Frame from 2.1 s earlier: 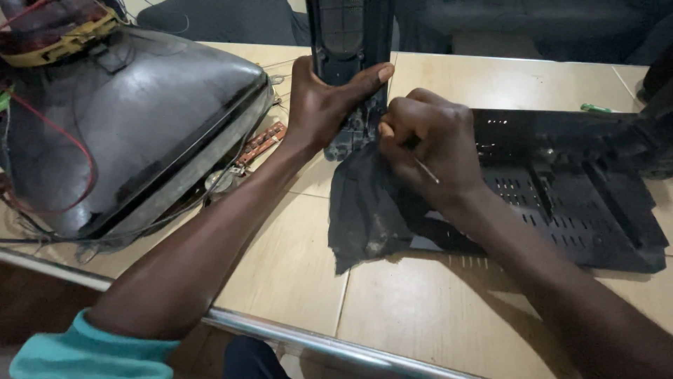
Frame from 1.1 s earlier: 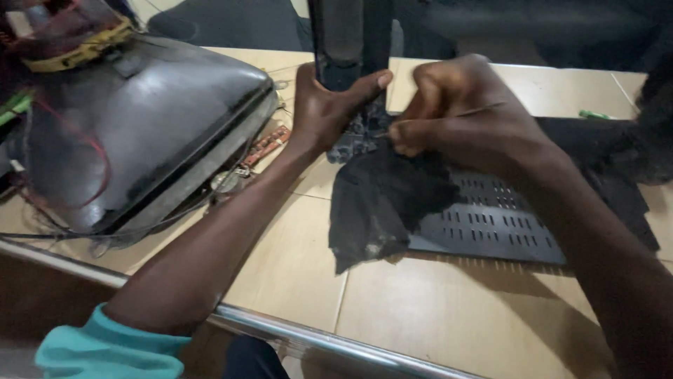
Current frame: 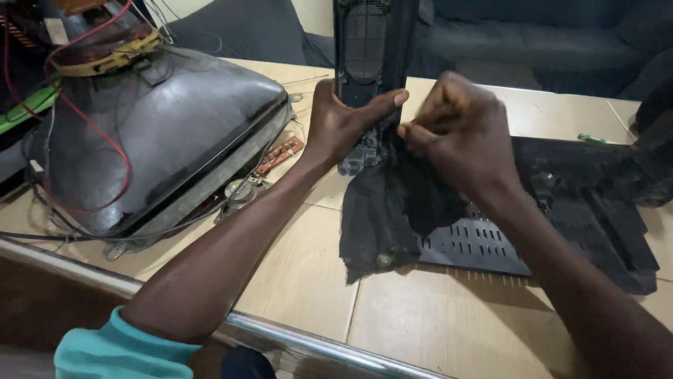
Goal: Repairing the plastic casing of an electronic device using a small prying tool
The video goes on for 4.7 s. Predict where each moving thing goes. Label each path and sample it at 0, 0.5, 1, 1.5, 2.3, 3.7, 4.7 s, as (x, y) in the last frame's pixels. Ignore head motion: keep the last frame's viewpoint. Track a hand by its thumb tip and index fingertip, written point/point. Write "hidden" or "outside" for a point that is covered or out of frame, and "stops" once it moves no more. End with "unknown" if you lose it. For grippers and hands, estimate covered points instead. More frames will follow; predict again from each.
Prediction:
black plastic TV casing: (531, 168) (521, 168) (524, 170) (536, 166) (541, 166) (519, 165) (494, 168)
thin metal prying tool: (433, 124) (424, 120) (443, 100) (443, 98) (449, 90) (438, 108) (397, 110)
left hand: (404, 98)/(381, 104) (404, 98)/(395, 98) (399, 101)/(390, 101) (401, 97)/(388, 100) (396, 100)/(384, 101) (380, 142)/(375, 119) (382, 146)/(374, 108)
right hand: (399, 130)/(423, 125) (388, 124)/(414, 129) (389, 119)/(414, 118) (390, 115)/(423, 113) (395, 104)/(425, 102) (390, 115)/(408, 120) (377, 112)/(396, 120)

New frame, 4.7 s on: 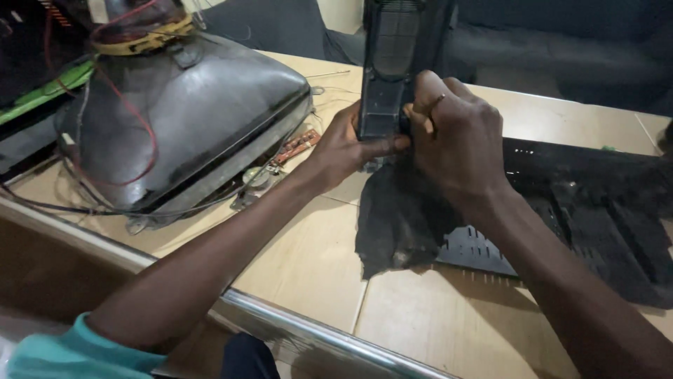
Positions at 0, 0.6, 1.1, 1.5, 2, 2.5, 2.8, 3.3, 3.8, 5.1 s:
black plastic TV casing: (526, 174) (566, 178) (561, 173) (609, 173) (544, 163) (551, 167) (537, 163) (538, 164) (529, 165) (486, 154)
black cloth rag: (402, 213) (403, 206) (405, 201) (412, 206) (401, 218) (404, 231) (402, 219) (399, 205) (400, 209) (584, 142)
thin metal prying tool: (429, 108) (500, 77) (485, 124) (525, 121) (457, 182) (462, 168) (430, 143) (427, 115) (389, 123) hidden
left hand: (409, 144)/(404, 105) (407, 140)/(402, 109) (408, 138)/(398, 111) (403, 137)/(399, 95) (402, 132)/(398, 88) (412, 82)/(425, 88) (408, 73)/(392, 95) (410, 68)/(390, 91) (412, 70)/(383, 95) (405, 65)/(376, 89)
right hand: (408, 109)/(428, 118) (439, 82)/(466, 91) (436, 129)/(461, 136) (488, 136)/(485, 119) (465, 204)/(455, 212) (441, 212)/(443, 199) (413, 166)/(421, 163) (429, 150)/(417, 138) (413, 151)/(410, 145) (625, 118)/(618, 97)

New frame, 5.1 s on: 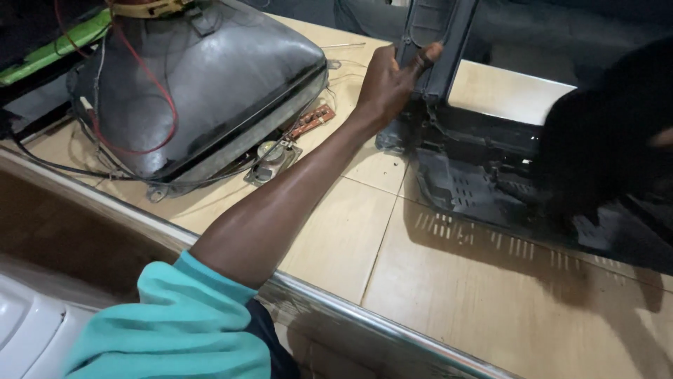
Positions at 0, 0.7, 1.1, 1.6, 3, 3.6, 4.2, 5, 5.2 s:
black plastic TV casing: (510, 147) (518, 135) (472, 116) (474, 122) (472, 117) (560, 153) (551, 158) stops
black cloth rag: (605, 137) (483, 177) (451, 161) (431, 157) (448, 154) (438, 157) (426, 157) (422, 158) (417, 162)
thin metal prying tool: hidden (635, 20) (504, 126) (494, 160) (517, 141) (477, 171) (462, 157) (464, 174) (451, 184)
left hand: (439, 48)/(405, 70) (440, 44)/(412, 63) (442, 45)/(423, 67) (443, 46)/(423, 72) (444, 48)/(411, 69) (446, 50)/(430, 67) (449, 52)/(440, 63) (439, 51)/(441, 61) (448, 58)/(448, 57)
right hand: (651, 116)/(648, 93) (580, 61)/(562, 111) (479, 137)/(481, 137) (452, 161)/(466, 161) (475, 133)/(491, 139) (460, 162)/(465, 165) (449, 152)/(456, 156) (445, 162)/(453, 169) (449, 166)/(455, 172)

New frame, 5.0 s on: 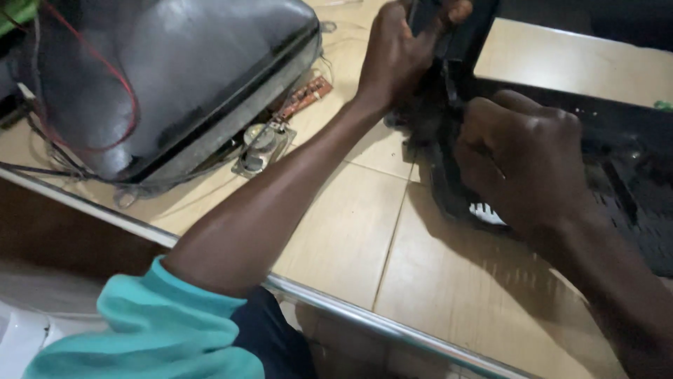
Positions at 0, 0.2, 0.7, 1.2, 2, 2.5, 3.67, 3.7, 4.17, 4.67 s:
black plastic TV casing: (594, 137) (587, 139) (596, 138) (616, 135) (591, 130) (580, 131) (578, 124) (583, 123) (575, 123) (585, 122)
black cloth rag: (440, 142) (433, 146) (439, 143) (447, 152) (454, 159) (449, 162) (460, 163) (462, 165) (499, 181) (471, 152)
thin metal prying tool: (489, 160) (471, 170) (487, 160) (487, 148) (479, 141) (476, 142) (479, 152) (484, 160) (549, 169) (499, 153)
left hand: (459, 7)/(461, 20) (471, 16)/(468, 15) (468, 13)/(467, 13) (472, 10)/(462, 24) (464, 25)/(464, 26) (456, 27)/(470, 22) (454, 24)/(461, 24) (458, 25)/(464, 23) (453, 25)/(449, 28) (444, 59)/(441, 20)
right hand: (466, 146)/(476, 154) (469, 150)/(477, 156) (476, 137)/(477, 152) (457, 136)/(488, 143) (491, 143)/(504, 163) (457, 173)/(493, 166) (503, 170)/(497, 163) (514, 173)/(499, 165) (572, 178)/(595, 209) (515, 175)/(518, 161)

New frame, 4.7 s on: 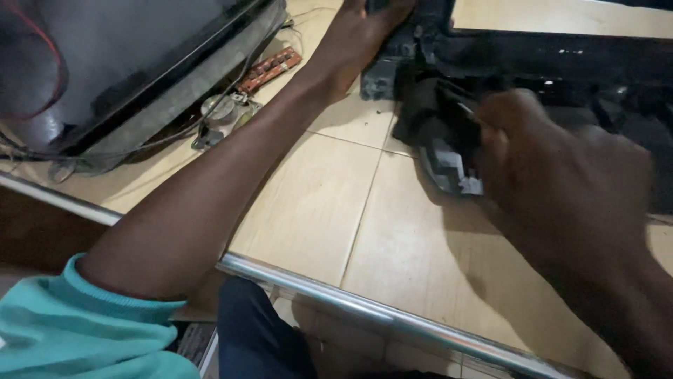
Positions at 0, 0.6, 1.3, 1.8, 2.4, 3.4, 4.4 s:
black plastic TV casing: (563, 74) (585, 84) (590, 79) (586, 83) (571, 77) (580, 83) (598, 76)
black cloth rag: (442, 114) (437, 113) (460, 120) (459, 115) (477, 107) (524, 125) (530, 122)
thin metal prying tool: (471, 113) (450, 96) (465, 111) (455, 115) hidden hidden hidden
left hand: (407, 13)/outside (430, 9)/(448, 10) (433, 8)/(448, 11) (431, 12)/(448, 12) (429, 3)/(439, 16) (442, 5)/(444, 29) (443, 9)/(446, 25)
right hand: (488, 134)/(493, 120) (461, 105)/(456, 100) (485, 116)/(469, 102) (480, 146)/(466, 113) (451, 144)/(456, 130) (441, 128)/(446, 130) (456, 146)/(460, 130)

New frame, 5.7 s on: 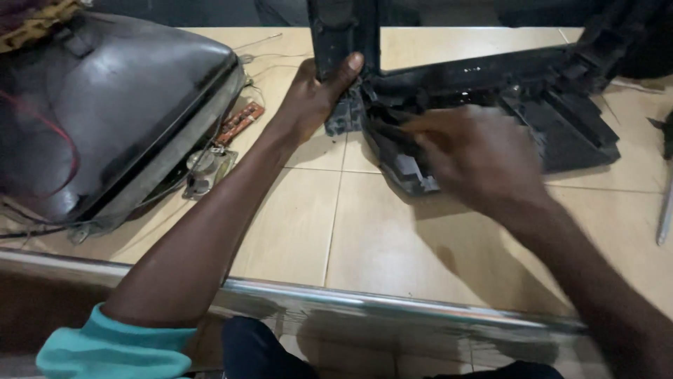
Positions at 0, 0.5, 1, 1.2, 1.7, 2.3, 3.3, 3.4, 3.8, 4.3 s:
black cloth rag: (405, 118) (421, 136) (405, 128) (406, 122) (392, 127) (405, 129) (395, 129) (392, 134) (400, 135) (399, 127)
right hand: (423, 139)/(408, 126) (455, 151)/(452, 145) (430, 149)/(414, 133) (417, 148)/(410, 136) (420, 144)/(402, 137) (434, 139)/(413, 132) (422, 144)/(406, 138) (432, 148)/(413, 139) (423, 139)/(406, 132) (437, 158)/(410, 132)

